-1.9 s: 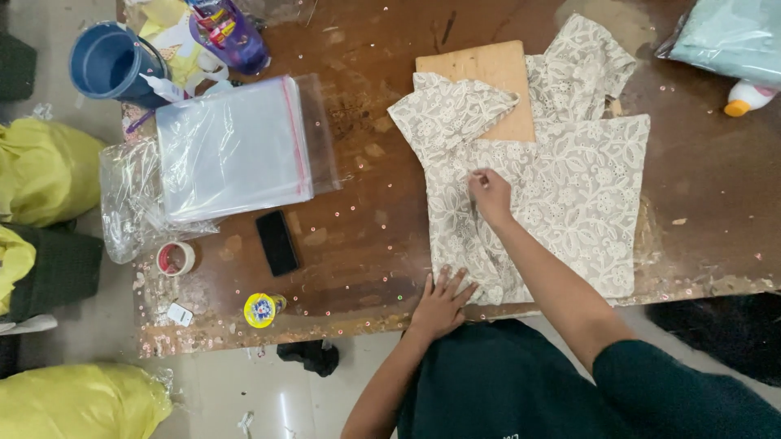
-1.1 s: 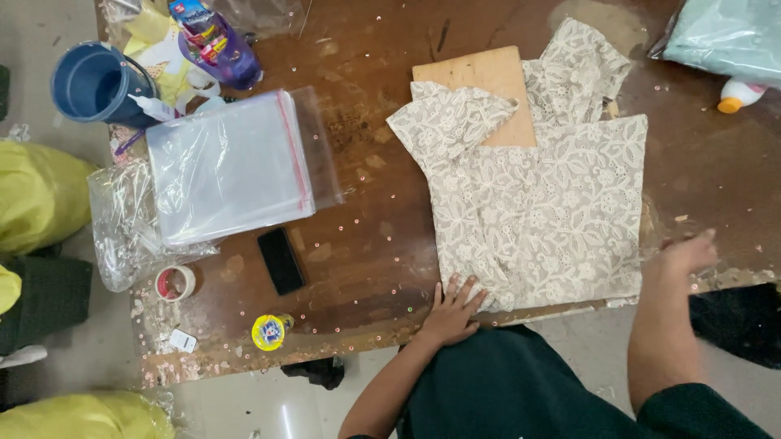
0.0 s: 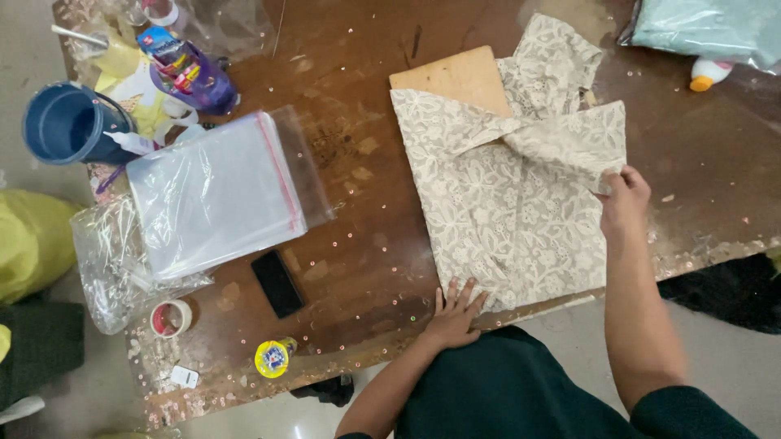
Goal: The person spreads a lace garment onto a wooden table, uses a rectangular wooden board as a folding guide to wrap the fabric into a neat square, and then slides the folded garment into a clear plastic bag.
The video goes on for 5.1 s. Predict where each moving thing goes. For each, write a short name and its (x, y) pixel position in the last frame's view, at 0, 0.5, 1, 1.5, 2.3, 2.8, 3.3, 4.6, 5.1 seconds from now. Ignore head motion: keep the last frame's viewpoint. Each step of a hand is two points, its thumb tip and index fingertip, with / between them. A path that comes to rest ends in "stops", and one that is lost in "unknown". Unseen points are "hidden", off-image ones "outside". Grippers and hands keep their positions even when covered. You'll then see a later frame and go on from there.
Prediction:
cream lace garment: (519, 189) (525, 192) (519, 191) (516, 198) (522, 182) (512, 179) (501, 176) (444, 189) (446, 192)
left hand: (480, 331)/(485, 289) (481, 333)/(488, 293) (475, 318)/(474, 302) (467, 215)/(458, 189) (609, 237)/(617, 223) (483, 264)/(487, 260) (540, 238)/(536, 228) (495, 292)/(488, 299) (478, 281)/(459, 256)
right hand: (607, 170)/(609, 168) (658, 160)/(653, 153) (496, 309)/(479, 303) (494, 309)/(488, 298) (594, 152)/(594, 149) (462, 208)/(459, 176) (563, 157)/(566, 147) (498, 184)/(504, 165) (490, 261)/(487, 235)

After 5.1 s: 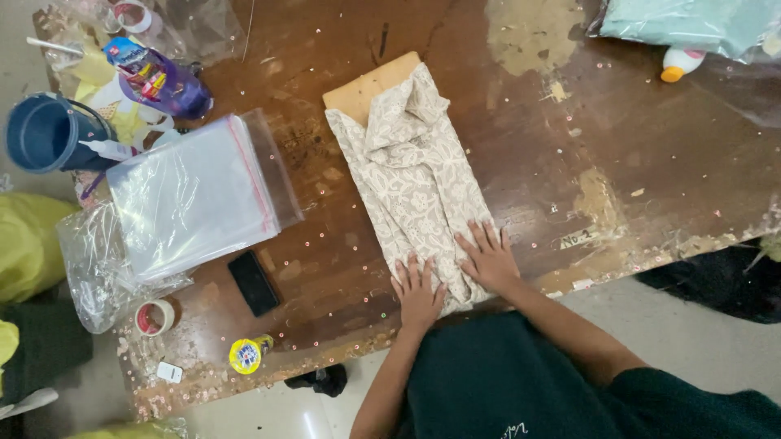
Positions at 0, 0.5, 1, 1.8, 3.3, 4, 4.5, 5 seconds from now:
cream lace garment: (412, 195) (414, 186) (413, 181) (407, 187) (391, 178) (405, 175) (409, 183) (410, 193)
left hand: (443, 284)/(425, 260) (461, 272)/(453, 245) (430, 178)/(427, 171) (269, 248)/(260, 249) (266, 198)/(252, 189) (473, 131)/(471, 108) (410, 158)/(400, 139) (366, 276)/(360, 252)
right hand: (458, 263)/(455, 237) (460, 271)/(457, 249) (446, 229)/(443, 210) (445, 227)/(443, 211) (386, 193)/(385, 162) (401, 187)/(400, 162) (417, 212)/(410, 186) (512, 192)/(506, 163)

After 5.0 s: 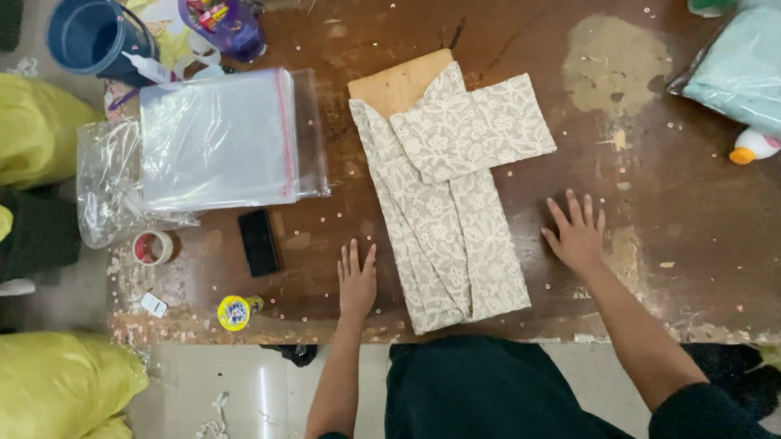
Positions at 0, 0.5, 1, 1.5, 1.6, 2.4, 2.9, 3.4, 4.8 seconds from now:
cream lace garment: (442, 201) (443, 197) (424, 135) (421, 133) (422, 148) (450, 235) (448, 232) (442, 232) (453, 217)
rectangular wooden board: (400, 84) (400, 84) (400, 84) (405, 70) (404, 79) (477, 310) (465, 307) (460, 311) (530, 295)
left hand: (375, 270)/(375, 245) (395, 269)/(418, 244) (371, 169)/(368, 167) (371, 143)/(362, 143) (375, 158)/(365, 156) (403, 283)/(391, 274) (408, 282)/(405, 277) (392, 278)/(378, 270) (430, 262)/(414, 257)
right hand: (544, 230)/(547, 200) (503, 215)/(472, 197) (480, 149)/(483, 154) (450, 118)/(467, 125) (459, 131)/(473, 133) (493, 252)/(490, 231) (509, 258)/(511, 253) (503, 262)/(511, 251) (559, 339)/(553, 342)

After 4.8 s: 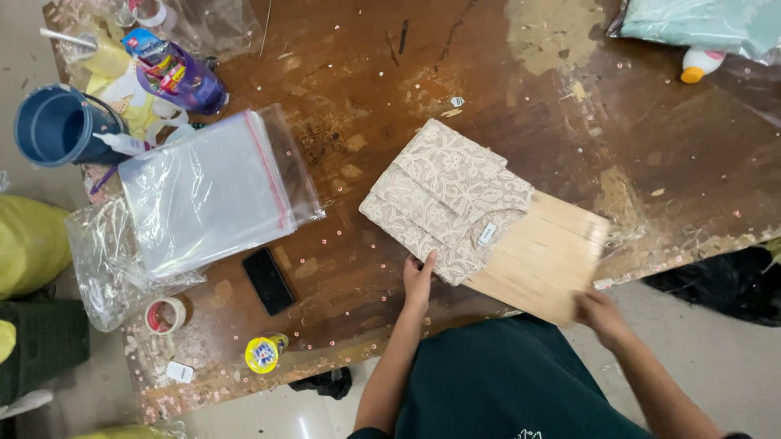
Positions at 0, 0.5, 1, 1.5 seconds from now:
cream lace garment: (444, 201) (446, 198) (445, 228) (460, 216)
rectangular wooden board: (537, 256) (631, 156) stops
left hand: (434, 248)/(418, 250) (433, 251)/(427, 255) (432, 276)/(416, 276) (464, 255)/(440, 231)
right hand: (576, 291)/(572, 295) (629, 194)/(649, 188) (461, 207)/(467, 190) (458, 233)/(465, 220)

